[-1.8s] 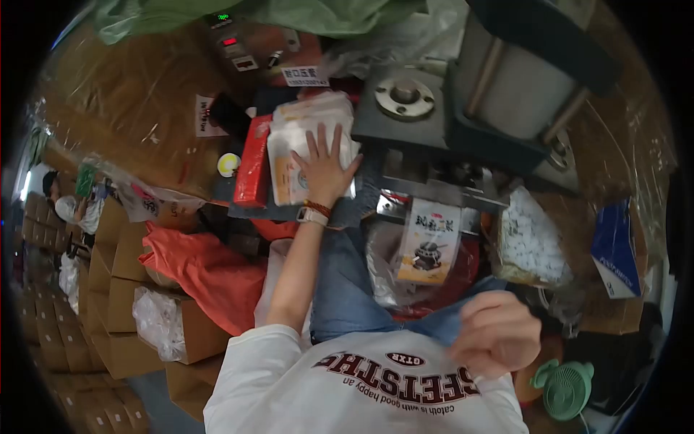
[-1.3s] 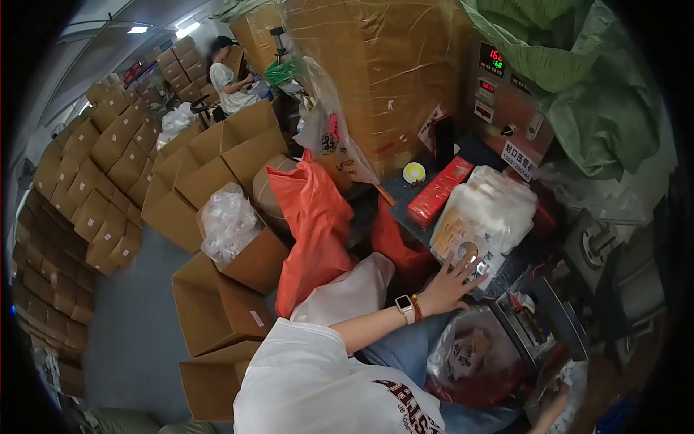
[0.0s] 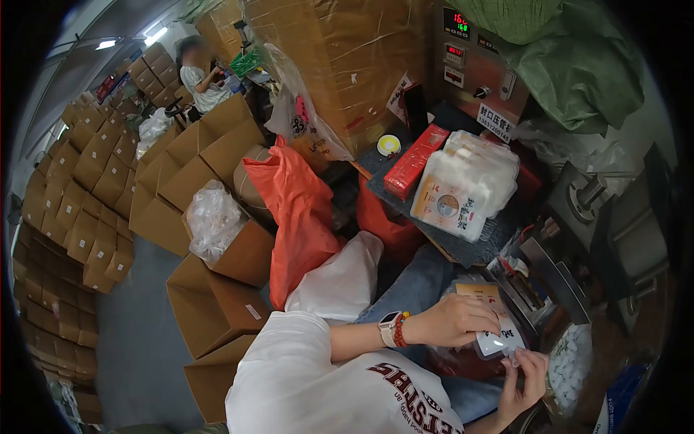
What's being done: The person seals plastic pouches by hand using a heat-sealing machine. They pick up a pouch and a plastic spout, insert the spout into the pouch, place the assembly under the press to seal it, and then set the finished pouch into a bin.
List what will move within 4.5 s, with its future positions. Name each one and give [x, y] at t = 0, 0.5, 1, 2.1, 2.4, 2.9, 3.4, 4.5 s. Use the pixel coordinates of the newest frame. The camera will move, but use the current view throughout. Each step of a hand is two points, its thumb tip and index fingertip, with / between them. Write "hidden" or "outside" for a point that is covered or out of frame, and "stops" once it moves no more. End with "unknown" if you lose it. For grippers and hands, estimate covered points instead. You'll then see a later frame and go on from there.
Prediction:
printed plastic pouch: [488, 318] [494, 327] [491, 319] [502, 315] [503, 333] [515, 318] [517, 317] hidden
printed plastic pouch: [450, 206] [450, 206] [450, 206] [450, 206] [450, 206] [450, 206] [454, 241] [518, 318]
white plastic spout: [514, 357] [523, 368] [529, 360] [530, 348] [522, 340] hidden hidden hidden
left hand: [477, 334]/[494, 331] [482, 338]/[498, 331] [482, 331]/[498, 326] [479, 319]/[502, 315] [482, 330]/[504, 327] [521, 297]/[519, 302] [449, 265]/[465, 243] [522, 296]/[517, 299]
right hand: [507, 360]/[516, 351] [512, 368]/[524, 365] [524, 362]/[535, 357] [521, 353]/[539, 347] [510, 350]/[527, 341] [567, 337]/[577, 327] [557, 349]/[564, 340] [559, 345]/[566, 340]

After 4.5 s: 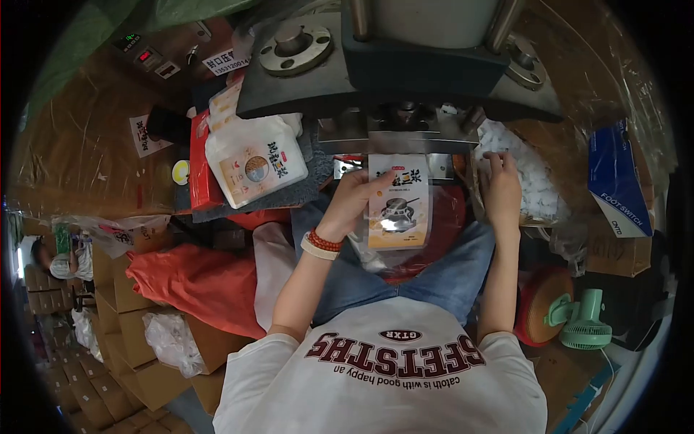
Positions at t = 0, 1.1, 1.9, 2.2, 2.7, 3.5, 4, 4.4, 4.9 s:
printed plastic pouch: [398, 202] [407, 235] hidden hidden hidden hidden hidden hidden hidden
printed plastic pouch: [259, 166] [327, 216] [398, 206] [398, 201] [398, 201] hidden hidden hidden hidden
printed plastic pouch: hidden [266, 176] [266, 176] [264, 176] [325, 237] [393, 200] [394, 200] [394, 200] hidden
printed plastic pouch: hidden hidden hidden hidden [258, 165] [258, 165] [289, 196] [325, 205] [395, 226]
white plastic spout: hidden [447, 233] hidden hidden [399, 162] hidden hidden hidden hidden
white plastic spout: hidden hidden hidden hidden hidden hidden [458, 198] [430, 229] [399, 168]
left hand: [385, 174]/[387, 178] [318, 231]/[330, 209] [392, 168]/[396, 175] [320, 184]/[288, 162] [333, 245]/[348, 225] [378, 176]/[376, 177] [297, 219]/[300, 195] [312, 229]/[323, 207] [395, 206]/[394, 212]
right hand: [485, 170]/[488, 158] [436, 241]/[442, 219] [483, 173]/[486, 161] [497, 163]/[498, 158] [399, 241]/[375, 220] [490, 173]/[488, 164] [449, 203]/[449, 183] [415, 239]/[422, 221] [456, 196]/[471, 163]

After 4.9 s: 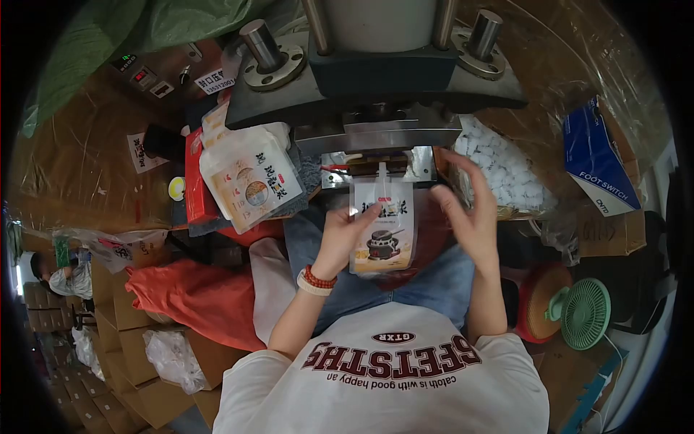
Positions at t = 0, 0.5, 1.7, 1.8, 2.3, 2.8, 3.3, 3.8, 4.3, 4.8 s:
printed plastic pouch: [382, 228] [383, 199] hidden hidden hidden hidden hidden hidden hidden hidden
printed plastic pouch: [257, 189] [252, 181] [383, 205] [381, 205] [379, 205] [379, 205] hidden hidden hidden hidden
printed plastic pouch: hidden hidden [250, 178] [250, 178] [278, 213] [372, 237] [388, 236] [380, 206] [378, 201] hidden
printed plastic pouch: hidden hidden hidden hidden [250, 178] [250, 178] [250, 178] [250, 178] [286, 214] [331, 225]
white plastic spout: hidden hidden hidden hidden [438, 176] [397, 221] [398, 207] hidden hidden hidden
white plastic spout: hidden hidden hidden hidden hidden hidden hidden hidden [414, 204] [390, 221]
left hand: [380, 209]/[380, 215] [316, 185]/[276, 159] [373, 176]/[380, 182] [369, 178]/[375, 184] [287, 231]/[288, 211] [352, 250]/[365, 226] [377, 243]/[379, 235] [373, 183]/[373, 188] [295, 235]/[298, 214] [331, 244]/[348, 221]
right hand: [435, 192]/[447, 159] [471, 166]/[472, 155] [467, 166]/[468, 157] [464, 171]/[465, 163] [444, 185]/[446, 170] [408, 233]/[401, 218] [408, 227]/[402, 199] [469, 170]/[471, 160] [410, 220]/[413, 191] [412, 232]/[398, 207]

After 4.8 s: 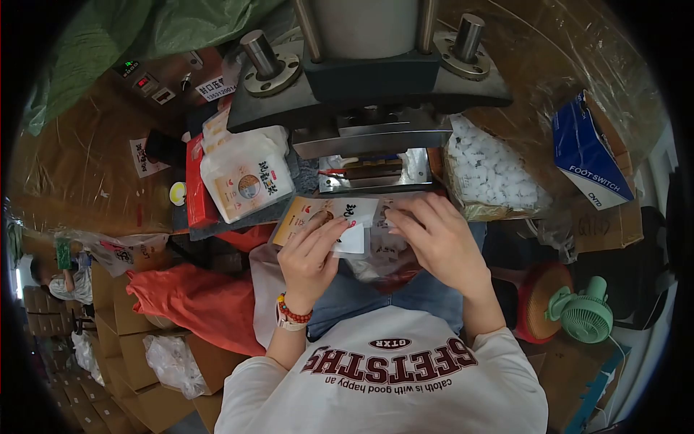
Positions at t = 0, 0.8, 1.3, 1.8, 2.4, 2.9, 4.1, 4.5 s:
printed plastic pouch: [327, 224] [375, 204] [375, 201] hidden hidden hidden hidden hidden
printed plastic pouch: [250, 184] [250, 184] [288, 217] [365, 241] [375, 232] [377, 205] hidden hidden
printed plastic pouch: hidden hidden [251, 183] [251, 183] [251, 183] [251, 183] [378, 220] [378, 207]
white plastic spout: hidden hidden [418, 209] [406, 213] [394, 216] hidden hidden hidden
left hand: [328, 245]/[344, 221] [363, 183]/[367, 186] [295, 236]/[299, 214] [355, 246]/[366, 228] [378, 236]/[379, 231] [366, 177]/[370, 180] [371, 198]/[379, 199] [318, 185]/[287, 164]
right hand: [406, 231]/[392, 206] [463, 174]/[463, 162] [414, 221]/[418, 188] [390, 242]/[375, 223] [395, 225]/[394, 192] [459, 174]/[461, 163] [449, 171]/[455, 149] [463, 172]/[462, 161]

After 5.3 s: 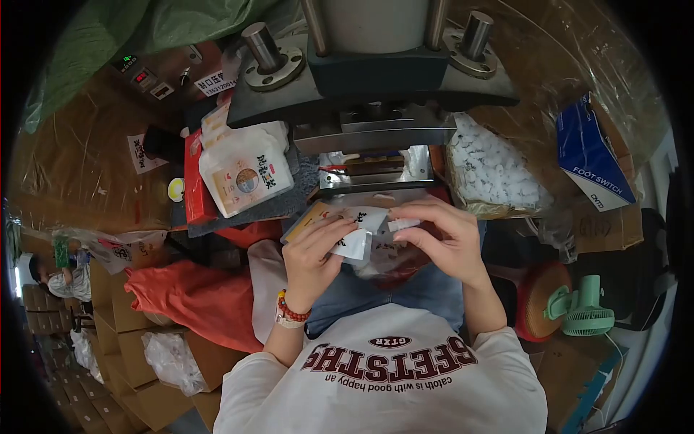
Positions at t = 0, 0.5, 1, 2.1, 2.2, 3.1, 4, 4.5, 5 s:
printed plastic pouch: [336, 230] [381, 240] [380, 205] hidden hidden hidden hidden hidden hidden
printed plastic pouch: [249, 180] [249, 180] [249, 180] [338, 229] [344, 240] [379, 206] hidden hidden hidden
printed plastic pouch: hidden hidden hidden [252, 179] [252, 179] [252, 179] [374, 240] [382, 211] [388, 213]
white plastic spout: [402, 225] [384, 189] hidden hidden hidden hidden hidden hidden hidden
left hand: [336, 248]/[354, 226] [383, 226]/[384, 226] [356, 181]/[354, 178] [335, 247]/[352, 226] [353, 250]/[369, 234] [366, 183]/[367, 186] [377, 234]/[377, 227] [372, 173]/[379, 176] outside
right hand: [397, 245]/[393, 221] [416, 209]/[421, 175] [462, 168]/[460, 153] [386, 246]/[385, 241] [391, 244]/[391, 236] [467, 164]/[469, 149] [391, 220]/[391, 191] [464, 169]/[462, 153] [464, 164]/[462, 153]

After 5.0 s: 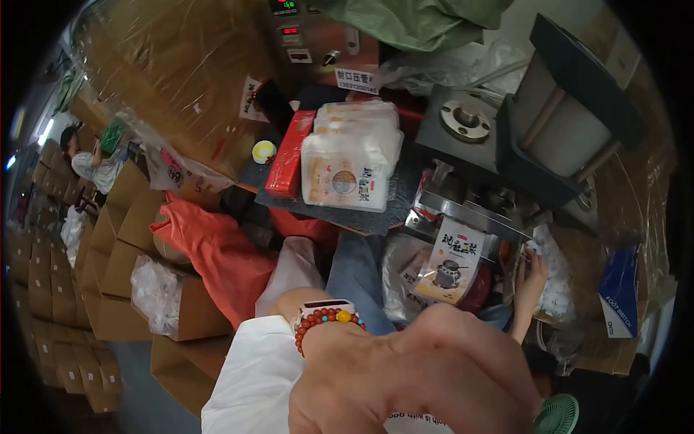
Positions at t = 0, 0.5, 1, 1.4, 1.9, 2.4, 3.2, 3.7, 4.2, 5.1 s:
printed plastic pouch: [345, 180] [345, 180] [345, 180] [345, 180] [345, 188] [385, 251] [444, 261] [445, 262] [440, 259] hidden
left hand: outside/[488, 418] [345, 215]/[354, 188] [401, 186]/[380, 146] [395, 179]/[373, 144] [372, 221]/[370, 190] [378, 267]/[397, 252] [453, 240]/[455, 243] [448, 233]/[450, 240] [443, 239]/[447, 243] [287, 200]/[293, 199]
right hand: [524, 260]/[527, 250] [512, 241]/[515, 229] [482, 251]/[489, 240] [522, 273]/[532, 264] [534, 289]/[540, 288] [452, 301]/[464, 289] [526, 261]/[533, 251] stops

